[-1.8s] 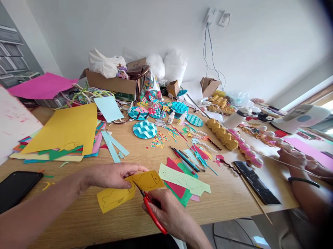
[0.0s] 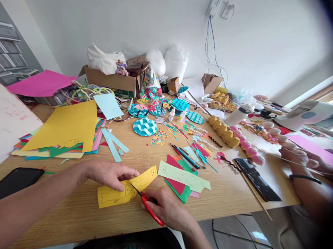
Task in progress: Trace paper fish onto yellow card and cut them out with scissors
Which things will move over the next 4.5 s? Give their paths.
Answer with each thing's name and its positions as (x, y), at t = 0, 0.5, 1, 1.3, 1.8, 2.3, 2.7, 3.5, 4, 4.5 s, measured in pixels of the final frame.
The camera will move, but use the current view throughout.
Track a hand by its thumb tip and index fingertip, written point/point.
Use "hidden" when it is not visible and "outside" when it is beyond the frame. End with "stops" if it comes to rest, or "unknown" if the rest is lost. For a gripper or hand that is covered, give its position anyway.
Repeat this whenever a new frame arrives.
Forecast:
red-handled scissors: (148, 205) (146, 205) (150, 197) (148, 186) (158, 169) (153, 156) (153, 158) (151, 167) (147, 188) (148, 188)
yellow card with fish outline: (117, 194) (116, 198) (103, 184) (105, 182) (127, 169) (134, 164) (130, 162) (128, 161) (126, 158) (129, 159)
notched yellow card piece with fish outline: (145, 178) (148, 179) (146, 193) stops
left hand: (121, 193)/(141, 189) (122, 196)/(140, 194) (112, 178)/(128, 167) (115, 172)/(114, 172) (134, 161)/(135, 150) (136, 155)/(137, 153) (138, 154)/(136, 153) (138, 157)/(137, 157) (137, 153)/(135, 152) (139, 155)/(138, 155)
right hand: (143, 202)/(151, 210) (141, 204)/(149, 210) (148, 192)/(152, 202) (152, 192)/(148, 183) (148, 174)/(150, 172) (138, 158)/(147, 154) (139, 159)/(146, 157) (142, 166)/(145, 167) (140, 181)/(143, 192) (140, 179)/(145, 192)

